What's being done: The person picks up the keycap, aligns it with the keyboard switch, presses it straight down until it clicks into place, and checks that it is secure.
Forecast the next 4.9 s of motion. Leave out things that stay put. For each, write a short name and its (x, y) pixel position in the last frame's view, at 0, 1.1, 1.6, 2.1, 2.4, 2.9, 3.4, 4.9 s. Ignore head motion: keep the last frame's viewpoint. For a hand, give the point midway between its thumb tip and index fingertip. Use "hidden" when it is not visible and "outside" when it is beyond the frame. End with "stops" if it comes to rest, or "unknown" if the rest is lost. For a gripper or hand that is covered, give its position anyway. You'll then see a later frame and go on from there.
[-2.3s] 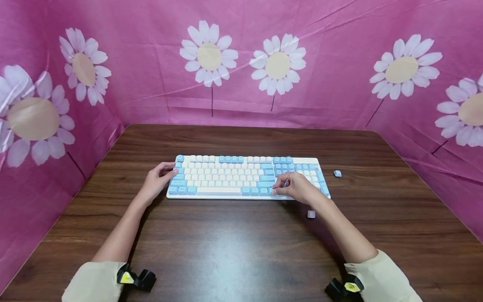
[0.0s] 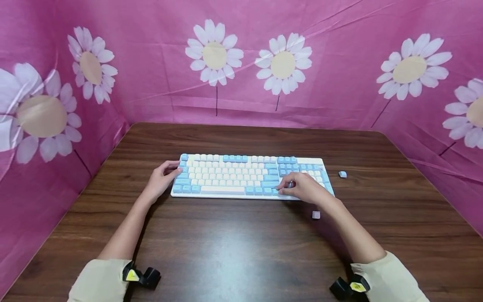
right hand: (284, 193) (292, 185) (301, 183) (316, 194) (322, 202) (322, 213) (320, 216) (319, 216)

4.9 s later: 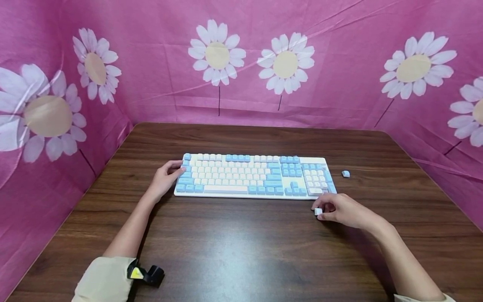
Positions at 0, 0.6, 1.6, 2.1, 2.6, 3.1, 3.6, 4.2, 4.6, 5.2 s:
white keycap: (318, 212) (319, 210) (320, 204) (322, 199) (326, 195) stops
right hand: (322, 216) (322, 214) (323, 206) (325, 201) (329, 197) (333, 193) stops

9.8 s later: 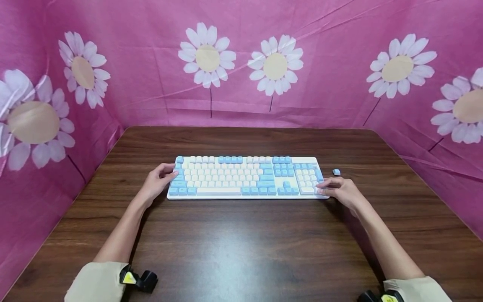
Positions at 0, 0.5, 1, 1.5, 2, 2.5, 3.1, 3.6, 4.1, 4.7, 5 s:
light blue keycap: (337, 172) (337, 172) (337, 172) (337, 172) (337, 172) (337, 172) (336, 171) (336, 172) (336, 170) (329, 166) (324, 162)
right hand: (324, 189) (324, 191) (326, 190) (329, 184) (339, 171) (345, 166) (343, 168) (342, 171) (341, 169) (334, 164) (329, 162)

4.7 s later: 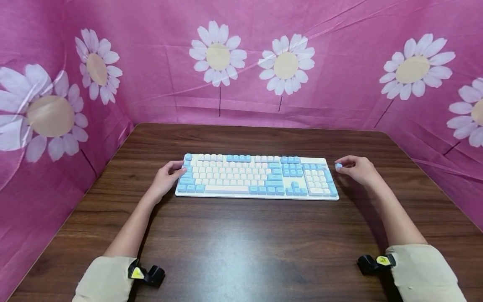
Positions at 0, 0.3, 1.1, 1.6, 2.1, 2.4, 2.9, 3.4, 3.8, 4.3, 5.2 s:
light blue keycap: (339, 167) (334, 163) (326, 165) stops
right hand: (344, 166) (339, 163) (331, 165) stops

